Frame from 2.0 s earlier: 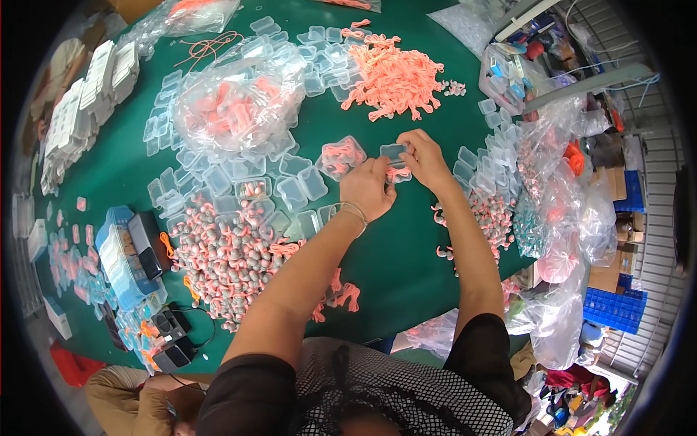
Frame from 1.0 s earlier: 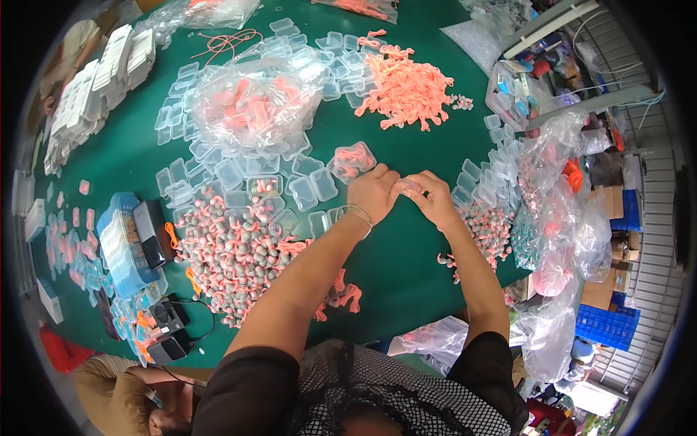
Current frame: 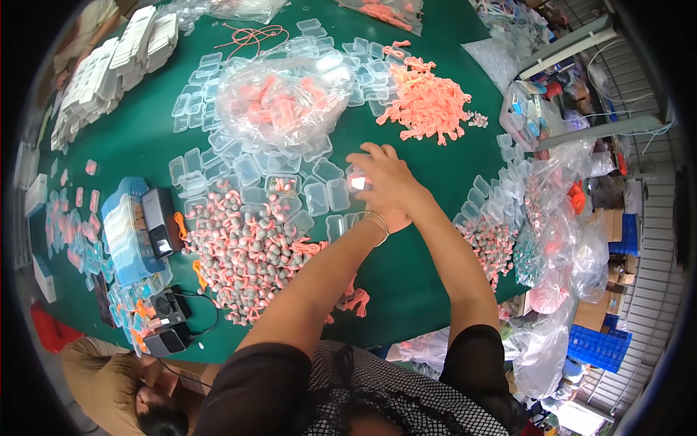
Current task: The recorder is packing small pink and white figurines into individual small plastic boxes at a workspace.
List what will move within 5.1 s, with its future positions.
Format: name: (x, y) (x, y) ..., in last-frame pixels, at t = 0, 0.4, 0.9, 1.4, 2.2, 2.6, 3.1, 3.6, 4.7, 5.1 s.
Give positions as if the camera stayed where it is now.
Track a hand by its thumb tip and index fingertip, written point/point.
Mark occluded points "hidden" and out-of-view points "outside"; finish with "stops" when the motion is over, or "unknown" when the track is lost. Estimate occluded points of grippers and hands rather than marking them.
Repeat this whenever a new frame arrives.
small clear plastic box: (360, 178) (368, 161) (365, 119) (292, 102) hidden hidden hidden hidden hidden hidden
stack of filled plastic boxes: (358, 182) (367, 164) (363, 123) (290, 109) hidden hidden hidden hidden hidden hidden
small clear plastic box: (328, 197) (328, 197) (328, 197) (328, 197) (328, 191) (418, 161) (411, 172) (412, 181) stops
left hand: (415, 209)/(418, 185) (418, 207)/(416, 187) (414, 205)/(409, 200) (415, 203)/(408, 204) (406, 205)/(403, 197) (412, 199)/(409, 199) (401, 174)/(403, 170) (408, 147)/(409, 141) (400, 150)/(398, 148) (399, 156)/(400, 153)
right hand: (365, 192)/(351, 161) (371, 177)/(364, 152) (347, 134)/(357, 113) (291, 115)/(296, 78) (343, 196)/(338, 183) (422, 175)/(427, 166) (408, 195)/(411, 185) (401, 193)/(415, 177) (425, 184)/(429, 175) (482, 134)/(483, 130)

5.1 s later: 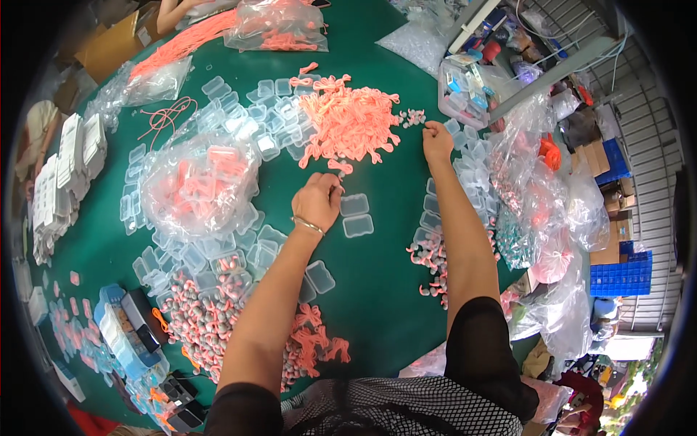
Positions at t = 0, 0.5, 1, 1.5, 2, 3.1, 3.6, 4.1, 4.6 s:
small clear plastic box: (356, 215) (356, 215) (356, 215) (351, 212) (352, 211) (353, 212) (354, 218) (351, 205) (173, 177)
bundled pink cord: (341, 167) (341, 167) (341, 167) (341, 167) (344, 166) (353, 216) hidden hidden hidden
small pink and white figurine: hidden (408, 139) (359, 226) (356, 222) (356, 222) hidden hidden hidden hidden
left hand: (336, 189)/(337, 186) (333, 189)/(336, 183) (348, 225)/(349, 220) (351, 236)/(347, 209) (350, 237)/(348, 212) (349, 237)/(344, 205) (348, 224)/(348, 208) (345, 213)/(342, 206) (194, 175)/(186, 164)
right hand: (424, 128)/(424, 124) (412, 140)/(412, 135) (365, 227)/(367, 223) (371, 207)/(371, 200) (353, 169)/(354, 163) (362, 202)/(357, 189) (363, 223)/(360, 210) (367, 205)/(363, 189) (360, 206)/(359, 200)

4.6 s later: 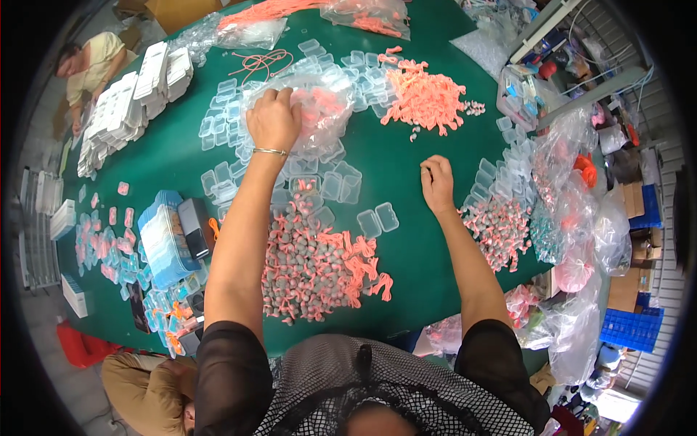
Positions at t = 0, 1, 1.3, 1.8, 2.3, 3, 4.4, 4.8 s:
small clear plastic box: (378, 220) (407, 181) (421, 178) stops
small pink and white figurine: hidden hidden hidden hidden (473, 112) (430, 183) (420, 190) hidden
left hand: (296, 105)/(290, 95) (399, 183)/(395, 176) (415, 162)/(413, 151) (403, 153)/(400, 149) (402, 158)/(403, 154) (412, 184)/(410, 180) (416, 200)/(415, 177) (415, 200)/(413, 178)
right hand: (424, 169)/(424, 164) (430, 166)/(429, 161) (433, 168)/(435, 161) (431, 171)/(432, 165) (475, 113)/(475, 110) (429, 185)/(431, 179) (435, 183)/(436, 177) (430, 178)/(431, 170)

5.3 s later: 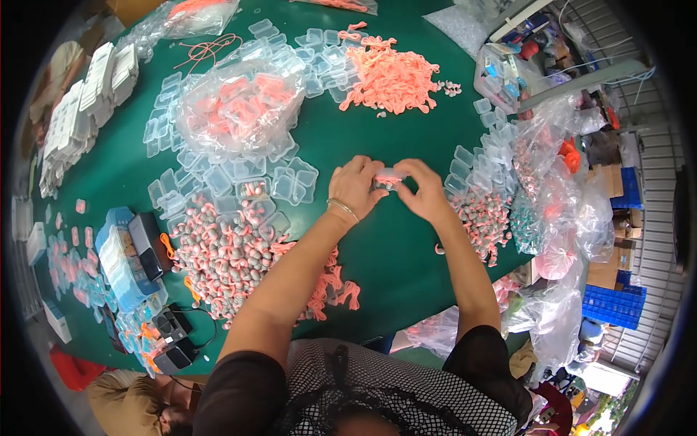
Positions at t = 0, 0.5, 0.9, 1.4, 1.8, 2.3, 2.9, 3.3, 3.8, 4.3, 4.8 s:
small clear plastic box: (387, 178) (387, 177) (349, 146) (327, 139) (338, 137) (332, 135) stops
small clear plastic box: (294, 183) (294, 183) (294, 183) (348, 167) (400, 158) (412, 158) (402, 160) (395, 160) stops
small clear plastic box: (301, 175) (301, 175) (301, 175) (342, 165) (375, 160) (377, 162) (369, 163) stops
left hand: (383, 192)/(381, 162) (383, 181)/(380, 172) (352, 153)/(343, 140) (325, 145)/(318, 132) (331, 144)/(332, 130) (368, 178)/(370, 160) (382, 125)/(379, 121) (373, 133)/(377, 126) (386, 149)/(386, 144) (390, 176)/(390, 167) (370, 147)/(372, 140)
right hand: (399, 183)/(397, 168) (387, 184)/(389, 169) (378, 187)/(383, 162) (348, 188)/(354, 158) (393, 175)/(403, 158) (419, 162)/(426, 153) (414, 172)/(417, 159) (449, 104)/(450, 101) (440, 113)/(440, 113) (402, 175)/(404, 170) (445, 110)/(446, 104)

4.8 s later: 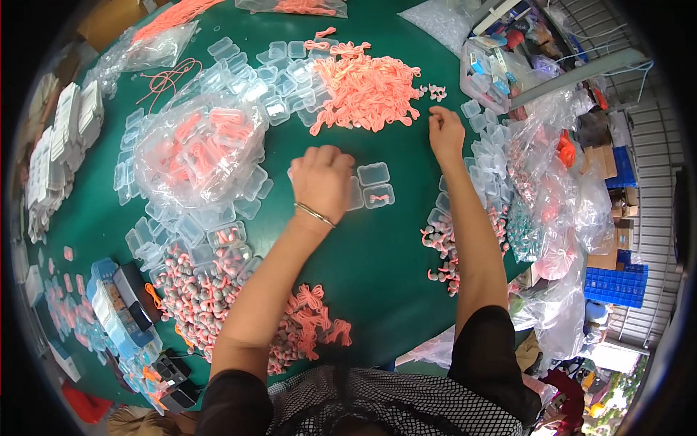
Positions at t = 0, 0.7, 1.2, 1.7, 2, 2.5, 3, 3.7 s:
small clear plastic box: (351, 194) (351, 194) (351, 194) (351, 194) (351, 194) (334, 195) stops
small pink and white figurine: hidden (431, 107) (421, 132) (362, 209) (346, 212) (337, 202) stops
left hand: (347, 172)/(349, 165) (355, 127)/(346, 124) (347, 145)/(352, 143) (326, 186)/(330, 185) (324, 189)/(327, 189) (320, 209)/(326, 185) (330, 208)/(331, 180) (333, 212)/(329, 185)
right hand: (429, 117)/(429, 110) (427, 108)/(432, 103) (419, 134)/(422, 130) (359, 211)/(362, 205) (346, 214)/(349, 208) (336, 204)/(339, 201) (339, 201)/(342, 196) (324, 131)/(320, 127)

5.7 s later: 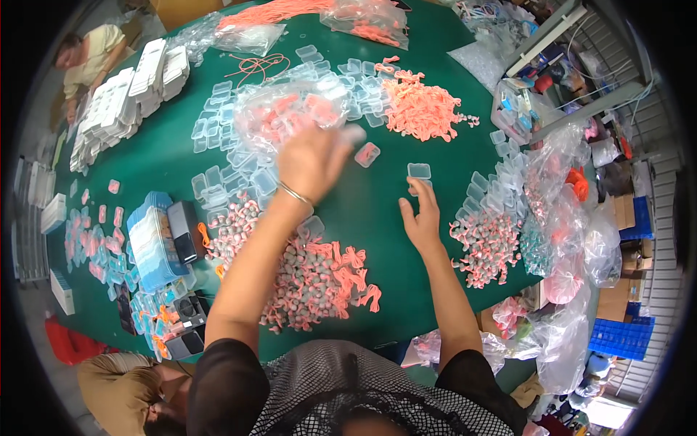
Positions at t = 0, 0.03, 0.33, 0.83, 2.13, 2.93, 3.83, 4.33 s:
small clear plastic box: (367, 155) (367, 155) (367, 155) (364, 129) hidden hidden hidden hidden
small clear plastic box: (348, 135) (329, 120) hidden hidden hidden hidden hidden hidden
left hand: (346, 152)/(338, 142) (329, 132)/(320, 123) (320, 134)/(316, 117) (360, 142)/(361, 123) (408, 200)/(411, 171) (408, 199)/(414, 161) stops
right hand: (402, 200)/(403, 186) (406, 199)/(407, 185) (417, 193)/(414, 185) (397, 209)/(393, 202) (451, 152)/(452, 144) (430, 185)/(431, 181) (423, 186)/(422, 183) (424, 183)/(423, 179)

